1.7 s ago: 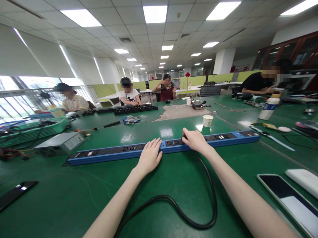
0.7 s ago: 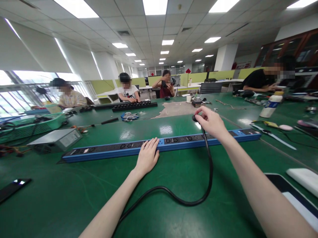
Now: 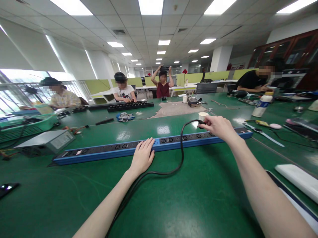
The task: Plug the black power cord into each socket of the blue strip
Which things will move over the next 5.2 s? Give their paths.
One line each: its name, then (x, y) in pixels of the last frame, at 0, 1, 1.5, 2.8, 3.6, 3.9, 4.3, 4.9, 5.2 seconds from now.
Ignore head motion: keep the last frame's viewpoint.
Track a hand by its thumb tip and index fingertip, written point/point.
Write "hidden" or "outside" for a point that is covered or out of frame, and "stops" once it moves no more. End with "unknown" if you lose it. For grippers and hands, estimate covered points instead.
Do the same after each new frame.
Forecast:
black power cord with plug: (201, 124) (191, 132) (190, 134) (217, 120) (206, 133) (205, 133) (205, 133) (229, 128) (229, 128)
right hand: (201, 126)/(206, 125) (190, 130)/(195, 131) (188, 131)/(192, 130) (216, 116)/(214, 118) (208, 135)/(208, 132) (206, 134)/(207, 133) (206, 130)/(207, 130) (229, 128)/(230, 127) (228, 129)/(229, 127)

